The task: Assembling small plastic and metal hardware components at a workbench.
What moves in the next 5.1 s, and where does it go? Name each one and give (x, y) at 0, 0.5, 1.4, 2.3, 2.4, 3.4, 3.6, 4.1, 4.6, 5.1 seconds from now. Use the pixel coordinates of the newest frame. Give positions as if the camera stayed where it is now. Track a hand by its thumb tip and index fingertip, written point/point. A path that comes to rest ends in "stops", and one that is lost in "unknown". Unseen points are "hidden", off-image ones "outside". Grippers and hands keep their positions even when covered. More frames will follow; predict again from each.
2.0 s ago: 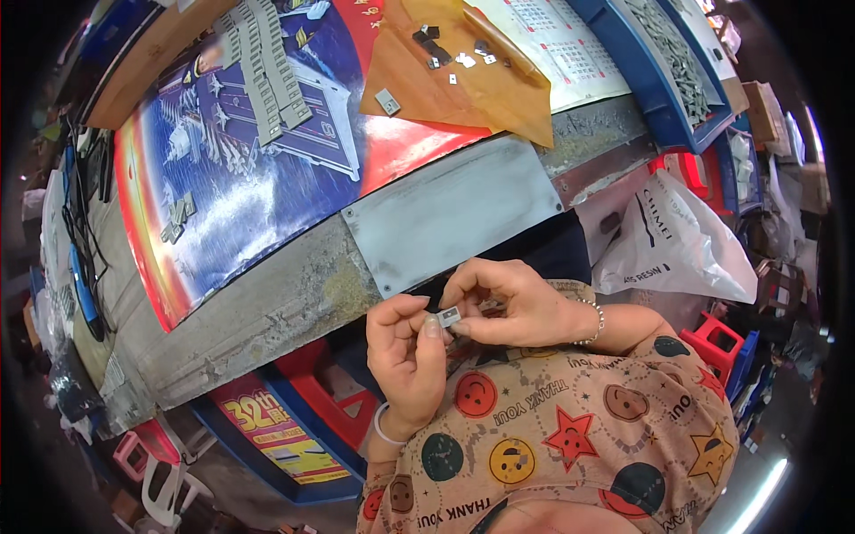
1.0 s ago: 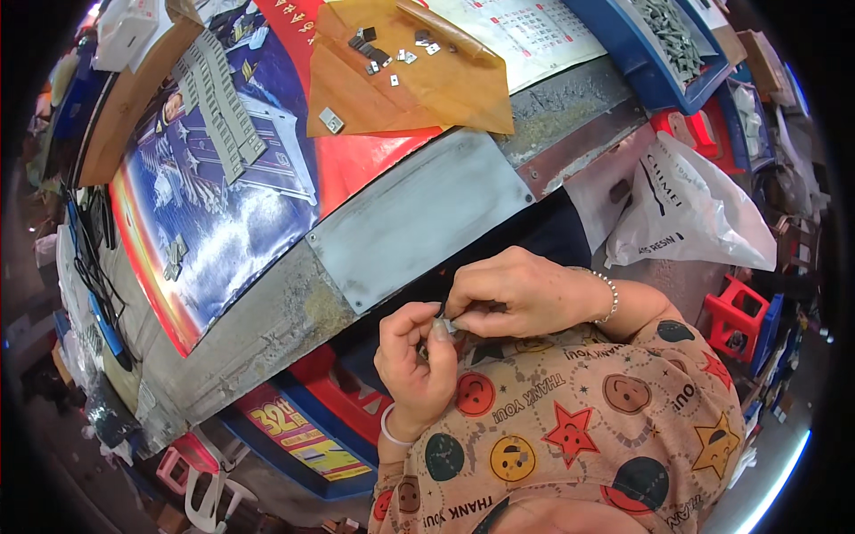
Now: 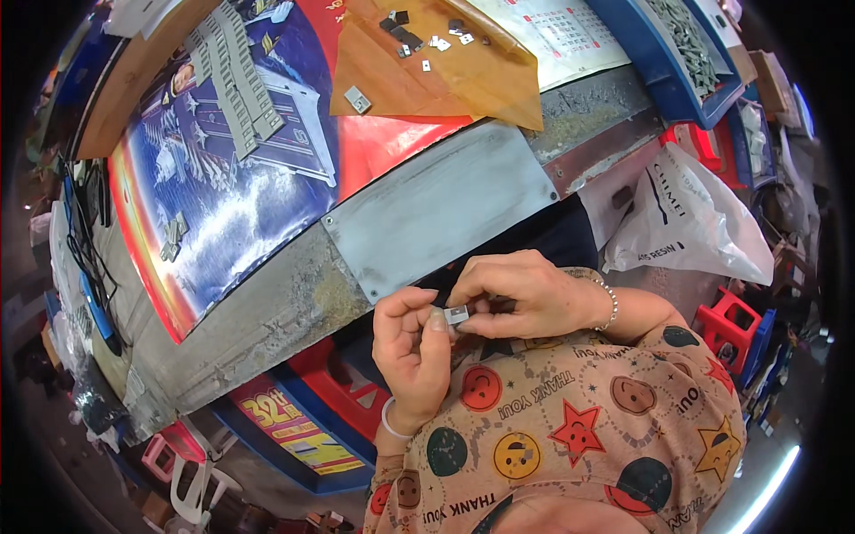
small gray plastic housing: (456, 315) (441, 311) (261, 232) hidden hidden (205, 90) (205, 88) (207, 84) (200, 87) (200, 87)
small dark hand tool: (500, 304) (486, 293) hidden hidden hidden (504, 187) (504, 187) (506, 189) (512, 186) (508, 179)
left hand: (434, 314)/(424, 293) (442, 320)/(427, 293) (256, 245)/(252, 225) (183, 126)/(179, 103) (188, 124)/(187, 112) (208, 104)/(200, 96) (209, 104)/(201, 96) (207, 100)/(202, 96) (180, 118)/(176, 113) (179, 248)/(170, 240)
right hand: (473, 328)/(465, 303) (464, 316)/(454, 292) (452, 245)/(440, 197) (442, 182)/(448, 164) (457, 184)/(465, 167) (485, 183)/(488, 166) (486, 183)/(489, 166) (485, 181)/(489, 167) (487, 176)/(492, 166) (488, 168)/(492, 160)

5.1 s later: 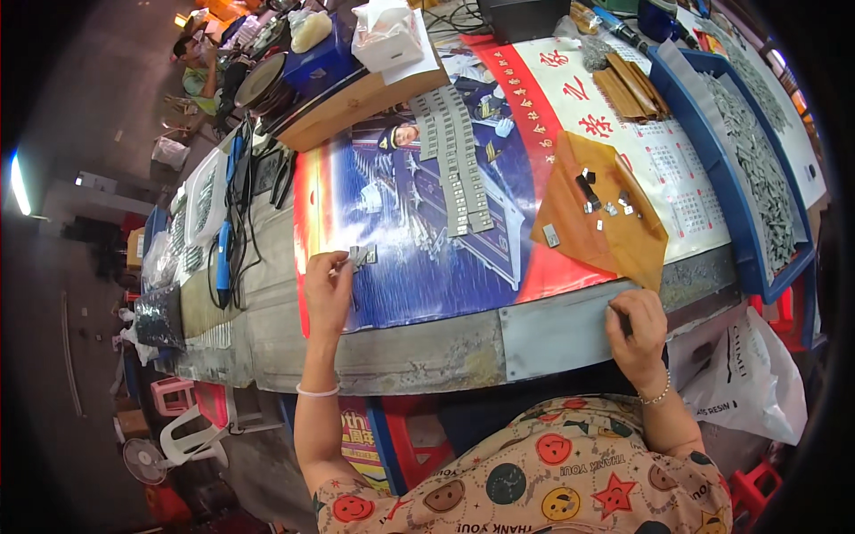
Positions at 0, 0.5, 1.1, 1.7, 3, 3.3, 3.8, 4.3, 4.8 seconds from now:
small gray plastic housing: hidden (353, 258) (394, 307) (527, 378) (563, 404) (557, 411) (556, 403) (548, 407) (540, 404)
small dark hand tool: (624, 322) (621, 317) (621, 315) (617, 353) (582, 409) (576, 415) (573, 407) hidden hidden
left hand: (349, 266)/(345, 256) (362, 257)/(354, 254) (391, 313)/(383, 304) (523, 385)/(530, 367) outside outside outside (544, 413)/(545, 394) (537, 401)/(536, 394)
right hand: (614, 310)/(618, 306) (613, 305)/(618, 303) (613, 303)/(618, 302) (596, 349)/(602, 346) (564, 411)/(561, 404) (557, 415)/(554, 409) (553, 413)/(551, 406) (545, 415)/(542, 411) (540, 414)/(544, 412)

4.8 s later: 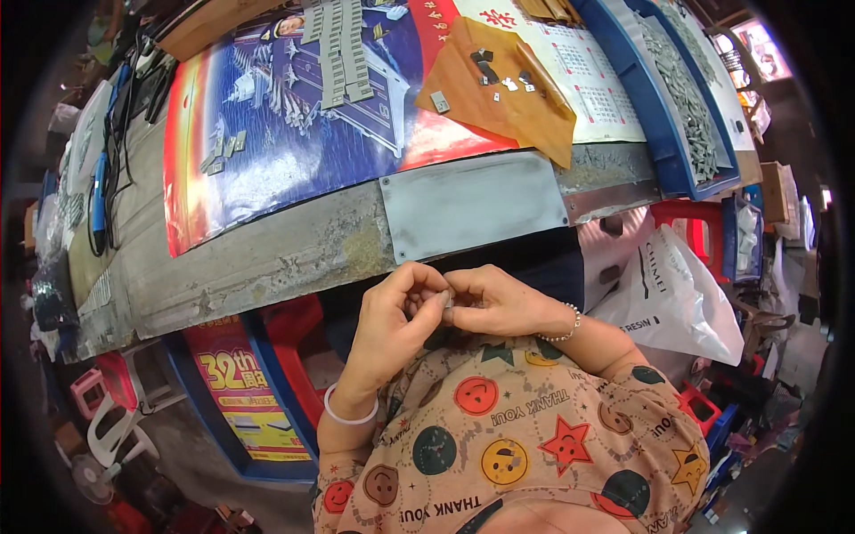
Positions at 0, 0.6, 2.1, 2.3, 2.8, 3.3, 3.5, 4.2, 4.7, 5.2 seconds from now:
small gray plastic housing: (445, 299) (420, 284) (438, 287) (431, 287) (441, 300) (450, 301) (451, 302) (474, 295) (491, 300) (481, 298)
tiny metal clip: hidden hidden hidden hidden hidden (497, 89) (505, 89) (500, 255) (495, 288) (488, 284)
left hand: (440, 295)/(438, 286) (405, 275)/(409, 259) (427, 286)/(431, 275) (421, 287)/(425, 275) (430, 299)/(435, 287) (440, 301)/(449, 289) (440, 302)/(448, 290) (460, 282)/(473, 276) (483, 292)/(486, 288) (473, 286)/(474, 285)
right hand: (447, 311)/(451, 311) (435, 307)/(428, 298) (459, 277)/(457, 286) (518, 204)/(514, 207) (506, 102)/(509, 94) (503, 100)/(504, 94) (510, 96)/(512, 95) (514, 254)/(516, 244) (514, 296)/(516, 286) (503, 280)/(498, 276)

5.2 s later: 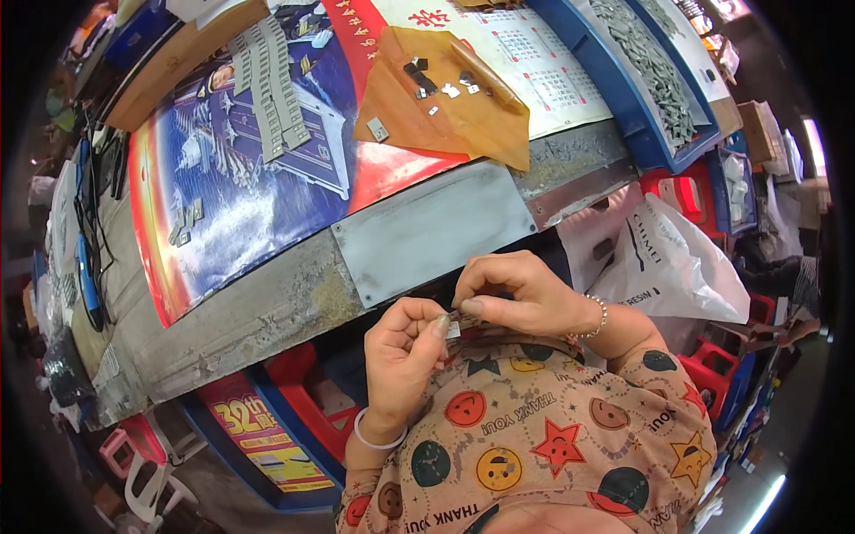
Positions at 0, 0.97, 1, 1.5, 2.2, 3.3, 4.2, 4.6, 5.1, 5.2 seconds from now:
small gray plastic housing: (452, 328) (447, 324) (447, 326) (447, 328) (435, 321) (418, 323) (427, 328) (430, 328) stops
tiny metal clip: (456, 314) (448, 312) (448, 314) (448, 317) hidden hidden (428, 326) (433, 327) (438, 323) (438, 322)
left hand: (441, 319)/(443, 316) (435, 314)/(438, 310) (436, 314)/(439, 311) (437, 318)/(440, 315) (419, 324)/(408, 297) (415, 336)/(398, 330) (413, 331)/(400, 311) (418, 330)/(407, 309) (419, 323)/(411, 303) (421, 323)/(414, 301)
right hand: (470, 308)/(466, 303) (454, 307)/(458, 311) (453, 308)/(458, 313) (452, 307)/(455, 308) (450, 318)/(453, 314) (421, 323)/(424, 309) (430, 313)/(422, 312) (443, 322)/(426, 316) (450, 329)/(439, 311) (452, 328)/(442, 309)

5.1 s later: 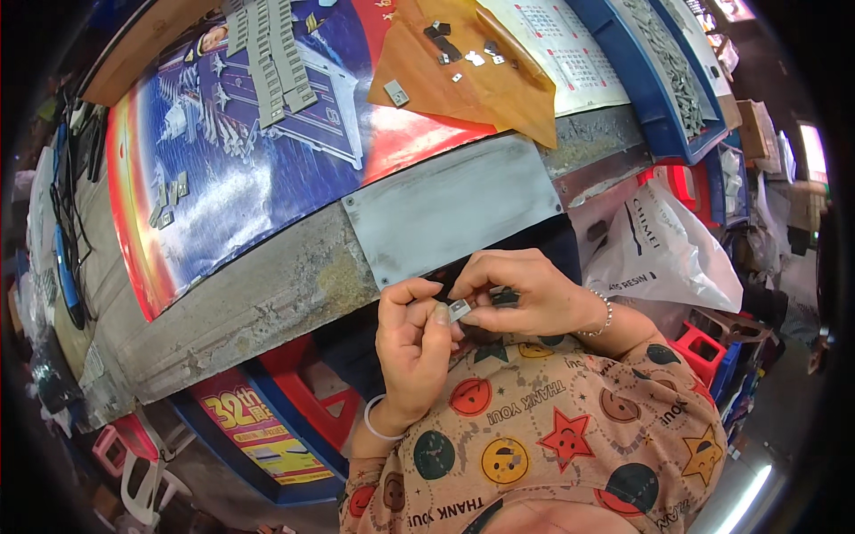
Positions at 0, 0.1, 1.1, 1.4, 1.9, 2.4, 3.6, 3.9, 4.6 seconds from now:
small gray plastic housing: (458, 310) (459, 310) (408, 270) (247, 135) (232, 71) (237, 63) stops
small dark hand tool: (504, 298) (505, 297) (527, 254) (553, 192) (543, 192) (542, 193) (536, 185) hidden hidden
left hand: (441, 309)/(431, 286) (443, 309)/(434, 285) (393, 284)/(389, 260) (246, 154)/(236, 145) (226, 83)/(222, 73) (229, 75)/(224, 71) (164, 221)/(157, 212) (176, 188)/(171, 184) (267, 260)/(247, 230)
right hand: (474, 315)/(462, 295) (477, 313)/(466, 293) (496, 269)/(486, 241) (519, 188)/(524, 170) (516, 183)/(524, 171) (515, 182)/(523, 172) (513, 170)/(519, 164) (496, 170)/(502, 156) (483, 173)/(494, 163)

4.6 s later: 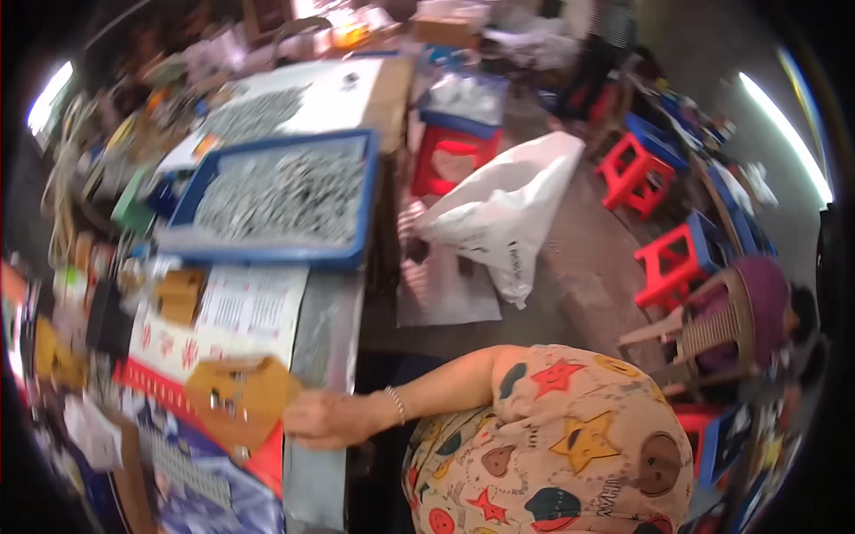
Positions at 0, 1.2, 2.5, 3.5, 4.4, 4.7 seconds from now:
small gray plastic housing: hidden (363, 494) (375, 497) (367, 502) (355, 503) (352, 516)
left hand: outside (365, 503)/(368, 492) (386, 498)/(386, 499) (359, 510)/(349, 501) (348, 511)/(332, 501) outside
right hand: (303, 446)/(300, 436) (350, 491)/(346, 494) (371, 496)/(365, 493) (364, 494)/(372, 492) (353, 495)/(362, 495) (355, 509)/(363, 506)

